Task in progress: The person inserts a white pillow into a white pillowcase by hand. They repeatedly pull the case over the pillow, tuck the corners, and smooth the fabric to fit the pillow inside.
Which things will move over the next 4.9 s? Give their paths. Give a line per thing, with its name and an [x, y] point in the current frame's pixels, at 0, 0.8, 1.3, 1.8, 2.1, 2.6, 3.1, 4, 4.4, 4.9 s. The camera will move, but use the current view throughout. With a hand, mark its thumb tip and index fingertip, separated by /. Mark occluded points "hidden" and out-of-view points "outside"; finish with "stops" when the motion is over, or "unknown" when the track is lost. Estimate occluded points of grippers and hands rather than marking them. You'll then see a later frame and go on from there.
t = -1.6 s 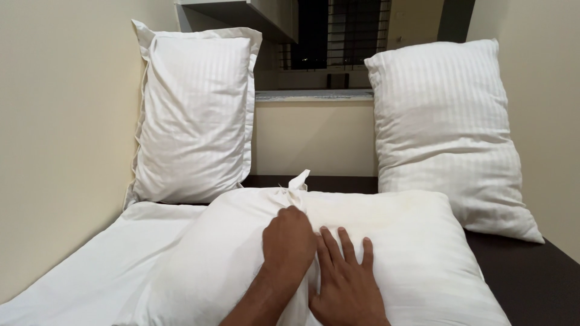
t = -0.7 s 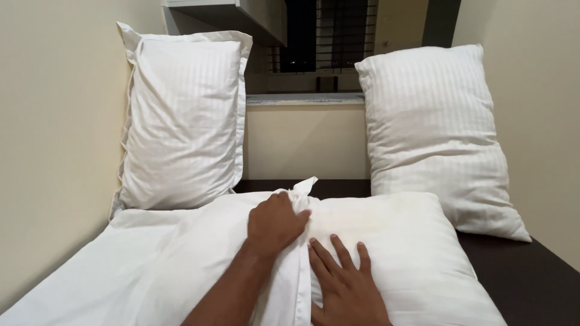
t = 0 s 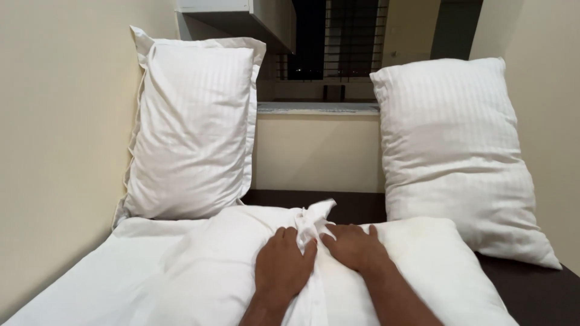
white pillow: [399, 272] [400, 260] [399, 262] [405, 272] [408, 274] [411, 281] [415, 285] [423, 295] [416, 293] [412, 297]
plain white pillowcase: [204, 272] [213, 262] [218, 263] [210, 268] [204, 273] [199, 284] [200, 291] [213, 294] [211, 296] [203, 304]
left hand: [312, 240]/[295, 241] [313, 210]/[310, 207] [329, 223]/[323, 221] [347, 222]/[328, 233] [319, 252]/[312, 247] [338, 252]/[329, 246] [335, 275]/[331, 274] [319, 310]/[311, 299] [338, 325]/[315, 325] [329, 314]/[317, 319]
right hand: [325, 233]/[329, 224] [326, 239]/[328, 225] [330, 248]/[331, 241] [332, 243]/[334, 234] [333, 243]/[333, 243] [333, 269]/[329, 255] [332, 274]/[331, 257] [331, 296]/[333, 266] [330, 302]/[334, 275] [326, 298]/[328, 266]

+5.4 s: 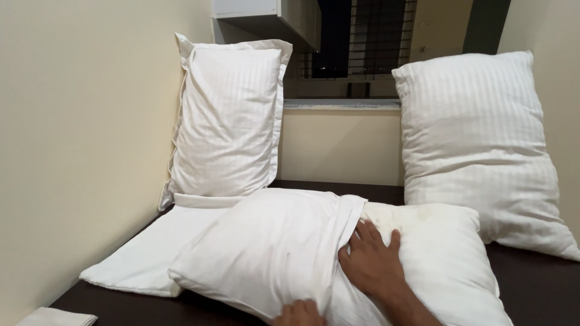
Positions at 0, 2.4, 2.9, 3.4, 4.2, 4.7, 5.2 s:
white pillow: [421, 263] [422, 258] [424, 259] [426, 258] [431, 255] [426, 254] [426, 244]
plain white pillowcase: [249, 249] hidden [236, 250] [242, 248] [241, 239] [243, 233] [247, 222]
right hand: [341, 247]/[350, 225] [353, 274]/[354, 237] [346, 292]/[352, 249] [358, 274]/[358, 240] [365, 284]/[363, 253] [367, 230]/[366, 215] [355, 215]/[363, 208]

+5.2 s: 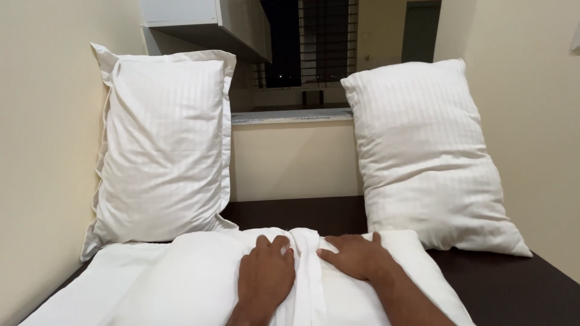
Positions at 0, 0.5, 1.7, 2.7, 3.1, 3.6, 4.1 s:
white pillow: [399, 276] [393, 269] [398, 271] [397, 283] [401, 294] [385, 309] [406, 304]
plain white pillowcase: [190, 281] [195, 270] [199, 270] [193, 281] [190, 295] [191, 301] [186, 310]
left hand: [290, 250]/[284, 247] [305, 230]/[294, 234] [311, 231]/[312, 237] [313, 263]/[304, 256] [319, 266]/[306, 261] [315, 300]/[305, 296] [324, 302]/[309, 301]
right hand: [320, 251]/[328, 238] [323, 252]/[329, 236] [326, 256]/[328, 240] [322, 255]/[320, 237] [324, 266]/[321, 269] [323, 276]/[321, 275] [334, 288]/[318, 269]

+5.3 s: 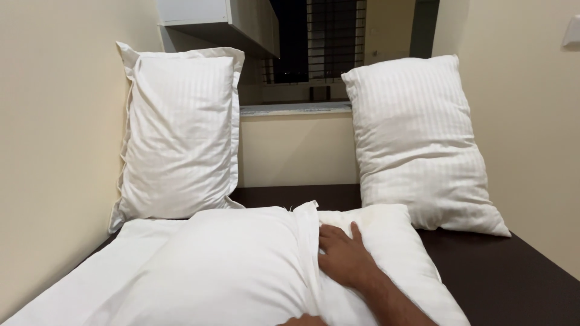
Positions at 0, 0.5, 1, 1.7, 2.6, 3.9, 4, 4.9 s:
white pillow: [385, 263] [390, 263] [389, 259] [377, 250] [371, 239] [359, 246] [357, 246] [351, 248]
plain white pillowcase: hidden hidden [203, 267] [191, 256] [213, 252] [229, 251] stops
right hand: [312, 254]/[312, 238] [313, 252]/[313, 236] [313, 248]/[313, 233] [288, 233]/[294, 207] [292, 240]/[303, 224] [353, 229]/[359, 230] [359, 230]/[361, 234] [353, 223]/[349, 223]

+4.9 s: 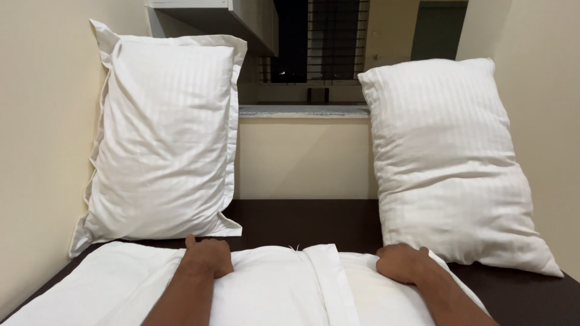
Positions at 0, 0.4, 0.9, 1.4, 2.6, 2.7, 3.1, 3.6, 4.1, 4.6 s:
white pillow: [381, 292] [379, 293] [400, 310] [435, 320] outside outside [369, 313] [374, 314] [377, 320] outside
plain white pillowcase: [227, 288] [228, 292] [229, 303] [232, 308] outside outside outside [161, 324] [158, 320] outside
left hand: [215, 275]/[218, 270] [214, 264]/[214, 263] [190, 244]/[194, 242] [150, 243]/[159, 220] unknown
right hand: [387, 263]/[377, 260] [398, 264]/[387, 255] [435, 263]/[419, 246] [511, 267]/[495, 236] unknown

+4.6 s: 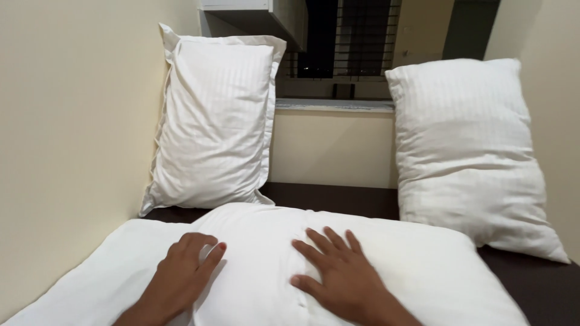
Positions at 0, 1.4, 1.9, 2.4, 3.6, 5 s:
white pillow: [390, 270] [393, 274] [395, 272] [395, 269] [401, 263] [385, 247]
plain white pillowcase: [208, 267] [215, 272] hidden hidden [215, 255] [210, 233]
left hand: [218, 252]/[209, 244] [315, 317]/[296, 308] unknown
right hand: [294, 279]/[297, 242] outside/[317, 274] [307, 321]/[307, 254] [323, 293]/[319, 247] [318, 303]/[320, 252] [306, 236]/[306, 216]

